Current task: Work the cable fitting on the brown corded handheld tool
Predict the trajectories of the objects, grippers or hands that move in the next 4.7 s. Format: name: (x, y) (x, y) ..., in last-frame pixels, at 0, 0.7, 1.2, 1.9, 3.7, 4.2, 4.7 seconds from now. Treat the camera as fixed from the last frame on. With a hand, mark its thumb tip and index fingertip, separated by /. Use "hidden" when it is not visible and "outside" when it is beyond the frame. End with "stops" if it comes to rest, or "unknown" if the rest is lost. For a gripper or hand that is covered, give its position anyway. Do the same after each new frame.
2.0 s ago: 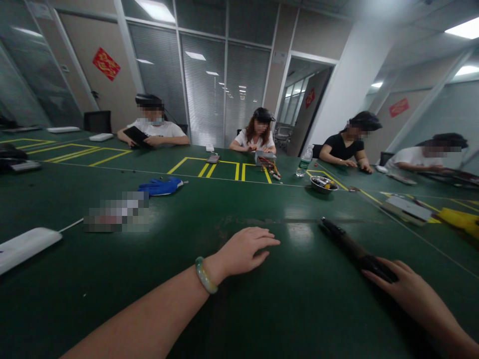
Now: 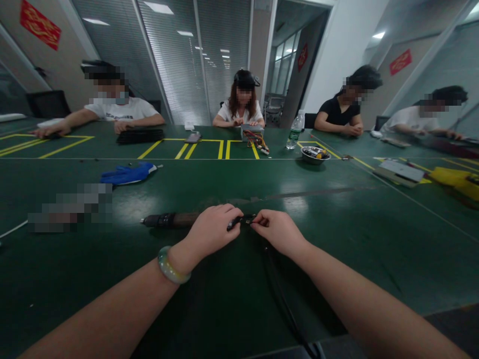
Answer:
brown corded electric screwdriver: (195, 219) (192, 220) (192, 219) (191, 220) (311, 202) (347, 205) (391, 210)
left hand: (238, 225)/(243, 218) (240, 223)/(245, 219) (241, 223)/(243, 220) (242, 223)/(247, 218) (243, 230)/(257, 219) (243, 236)/(256, 224) (245, 237)/(258, 226)
right hand: (254, 225)/(254, 227) (253, 223)/(252, 224) (253, 223)/(252, 224) (252, 221)/(252, 222) (355, 220)/(359, 224) unknown

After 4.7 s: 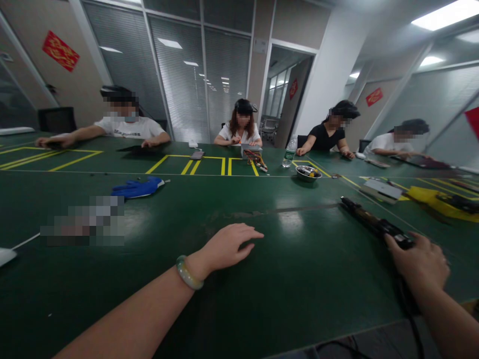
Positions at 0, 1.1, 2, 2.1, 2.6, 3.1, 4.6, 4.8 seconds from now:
brown corded electric screwdriver: (376, 223) (226, 226) (214, 236) (214, 236) (209, 242) (208, 236) stops
left hand: (252, 247)/(264, 236) (240, 221)/(246, 207) (250, 245)/(244, 229) (252, 245)/(244, 230) (256, 247)/(255, 234) (249, 243)/(254, 234) stops
right hand: (388, 236)/(411, 234) (247, 235)/(248, 216) (263, 250)/(266, 253) (266, 247)/(269, 251) (266, 240)/(271, 244) (264, 245)/(264, 245) (262, 239)/(260, 240) (262, 238)/(260, 239)

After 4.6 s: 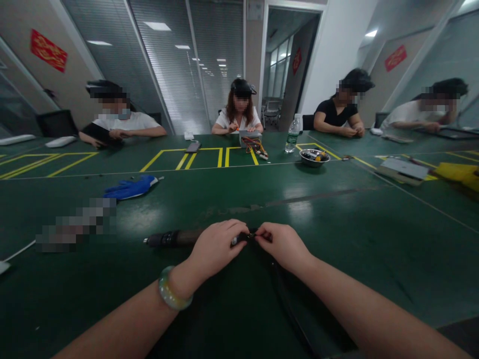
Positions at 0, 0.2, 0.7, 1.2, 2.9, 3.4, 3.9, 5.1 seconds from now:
brown corded electric screwdriver: (195, 238) (196, 238) (193, 238) (193, 238) hidden hidden hidden (208, 228)
left hand: (244, 243)/(249, 234) (244, 243)/(249, 235) (243, 243)/(249, 236) (242, 243)/(248, 238) (242, 244)/(254, 229) (242, 244)/(254, 229) (247, 247)/(259, 228) (243, 239)/(242, 212)

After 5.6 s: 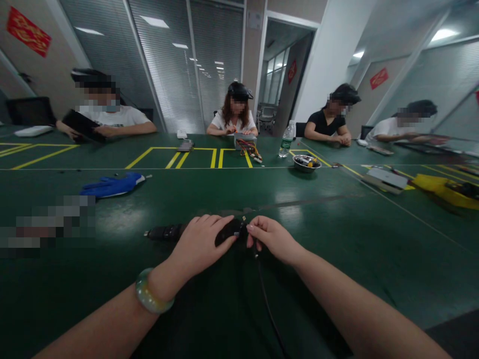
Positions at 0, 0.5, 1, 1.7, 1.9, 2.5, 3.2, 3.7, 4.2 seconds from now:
left hand: (235, 238)/(235, 218) (228, 242)/(233, 225) (234, 244)/(242, 225) (232, 243)/(243, 235) (232, 243)/(244, 232) (232, 243)/(246, 234) (233, 244)/(246, 234) (232, 243)/(246, 234) (232, 245)/(251, 236)
right hand: (246, 227)/(250, 234) (258, 230)/(259, 230) (254, 236)/(254, 236) (256, 238)/(256, 239) (257, 238)/(257, 239) (257, 238)/(256, 238) (252, 237)/(253, 238) (252, 235)/(252, 236) (250, 234)/(251, 235)

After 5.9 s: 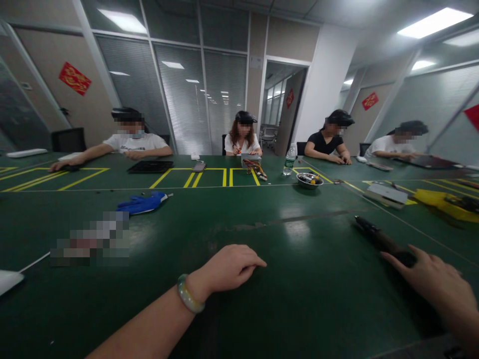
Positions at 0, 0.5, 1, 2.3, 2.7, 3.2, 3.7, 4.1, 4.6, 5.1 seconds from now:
brown corded electric screwdriver: (383, 242) (385, 242) (323, 251) (213, 248) (206, 248) stops
left hand: (254, 267)/(268, 267) (253, 267)/(267, 266) (253, 255)/(267, 244) (251, 255)/(256, 241) (245, 253)/(247, 244) (249, 250)/(250, 245) stops
right hand: (389, 256)/(411, 249) (390, 253)/(404, 258) (336, 267)/(336, 258) (270, 280)/(266, 266) (267, 291)/(262, 270) (263, 258)/(261, 250) (261, 255)/(259, 250) (265, 258)/(263, 258) (266, 250)/(263, 250) (262, 252)/(259, 253)

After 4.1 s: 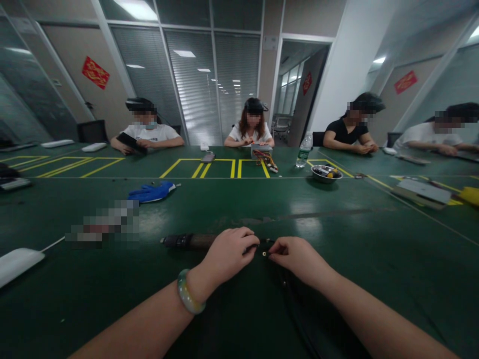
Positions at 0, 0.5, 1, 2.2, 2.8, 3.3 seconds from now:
right hand: (272, 257)/(270, 256) (273, 248)/(270, 248) (269, 250)/(266, 251) (271, 251)/(268, 251) (268, 247)/(267, 249) (265, 243)/(261, 239)

